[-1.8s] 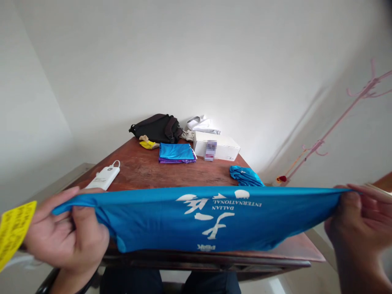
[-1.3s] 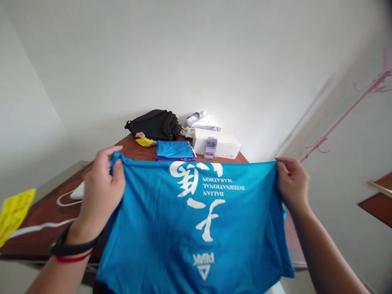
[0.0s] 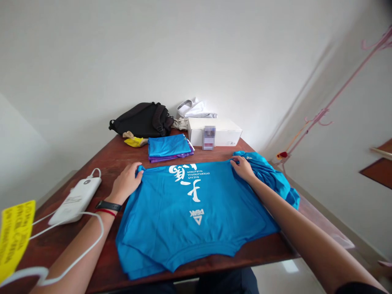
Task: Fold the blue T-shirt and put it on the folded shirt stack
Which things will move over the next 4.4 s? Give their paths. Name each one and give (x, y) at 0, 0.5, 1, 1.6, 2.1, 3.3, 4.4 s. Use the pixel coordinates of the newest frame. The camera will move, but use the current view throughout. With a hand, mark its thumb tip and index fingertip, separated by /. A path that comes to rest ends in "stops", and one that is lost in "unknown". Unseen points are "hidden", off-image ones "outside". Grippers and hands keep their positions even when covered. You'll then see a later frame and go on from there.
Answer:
white power bank with cable: (77, 200) (64, 211) (70, 223) (77, 239) (64, 242) stops
left hand: (143, 170)/(142, 163) (111, 173)/(102, 167) unknown
right hand: (232, 161)/(232, 159) (231, 168)/(230, 164) (230, 168)/(229, 164) (230, 168)/(229, 164) (231, 168)/(229, 164) (231, 176)/(230, 170) (231, 168)/(228, 165)

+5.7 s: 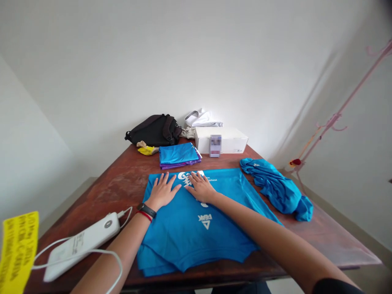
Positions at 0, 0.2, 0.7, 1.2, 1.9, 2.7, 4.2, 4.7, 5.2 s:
left hand: (180, 185)/(175, 175) (178, 183)/(173, 174) (176, 183)/(171, 174) (175, 183)/(171, 174) (175, 183)/(171, 174) (161, 175)/(158, 171) (157, 186)/(156, 183) (156, 184)/(158, 178) (158, 175)/(156, 175)
right hand: (185, 186)/(188, 175) (202, 181)/(205, 172) (233, 174)/(232, 169) (233, 174)/(233, 168) (233, 175)/(233, 168) (237, 174)/(235, 168) (141, 263)/(140, 254) (148, 252)/(133, 244) (115, 283)/(130, 240)

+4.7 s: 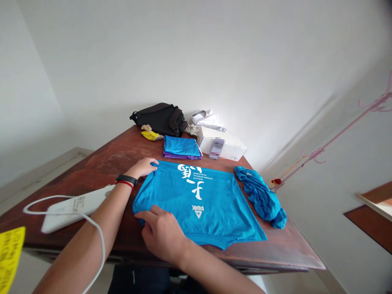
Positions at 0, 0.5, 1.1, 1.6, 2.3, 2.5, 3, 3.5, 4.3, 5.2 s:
left hand: (156, 169)/(158, 164) (160, 161)/(157, 160) (163, 163)/(159, 164) (155, 160)/(158, 161) unknown
right hand: (147, 226)/(134, 215) (115, 245)/(131, 212) (136, 226)/(134, 223) (144, 219)/(148, 217) (141, 255)/(138, 237) (143, 246)/(137, 232) (165, 199)/(164, 191) (124, 227)/(125, 214) (124, 239)/(126, 213) (139, 211)/(135, 200)

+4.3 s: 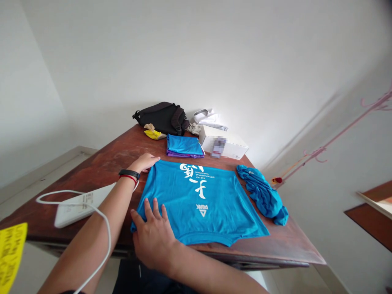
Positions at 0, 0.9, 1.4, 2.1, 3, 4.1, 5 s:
blue T-shirt with white marathon print: (201, 201) (200, 201) (199, 203) (219, 214) (221, 216) (222, 213) (212, 200)
left hand: (162, 159)/(158, 162) (160, 159)/(158, 163) (158, 161)/(159, 160) (182, 172)/(186, 167) (223, 171)/(218, 170) (197, 181)/(192, 176) (190, 185)/(184, 180)
right hand: (132, 234)/(133, 209) (147, 207)/(142, 197) (154, 206)/(144, 200) (246, 215)/(223, 201) (267, 216)/(258, 209) (253, 215)/(258, 221) (229, 174)/(229, 173)

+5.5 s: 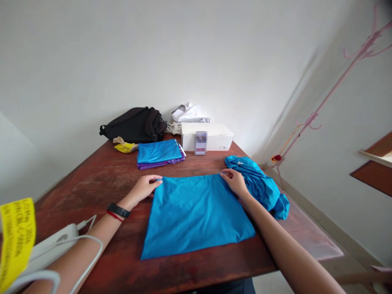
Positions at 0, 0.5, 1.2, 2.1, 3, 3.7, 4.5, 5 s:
left hand: (166, 181)/(163, 178) (162, 183)/(161, 176) (159, 181)/(161, 174) (185, 206)/(185, 185) (189, 212)/(193, 193) (180, 199)/(181, 184) (176, 196)/(176, 181) (176, 197)/(176, 181)
right hand: (221, 173)/(221, 172) (222, 172)/(221, 170) (221, 173)/(221, 170) (248, 226)/(246, 217) (201, 203)/(202, 188) (206, 185)/(209, 174) (210, 180)/(206, 176) (210, 187)/(204, 179)

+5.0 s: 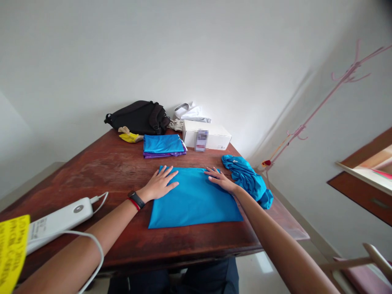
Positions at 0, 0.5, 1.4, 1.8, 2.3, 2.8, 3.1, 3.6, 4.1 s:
left hand: (178, 184)/(178, 171) (178, 184)/(178, 172) (177, 183)/(178, 172) (175, 180)/(173, 168) (169, 174)/(169, 166) (166, 172)/(168, 166) (165, 172)/(166, 167) (166, 172)/(165, 166) (167, 173)/(166, 174)
right hand: (208, 178)/(203, 172) (208, 179)/(203, 172) (209, 177)/(203, 171) (204, 180)/(202, 170) (176, 208)/(178, 193) (150, 230)/(156, 222) (143, 232)/(151, 222) (148, 228)/(149, 224) (153, 226)/(145, 223)

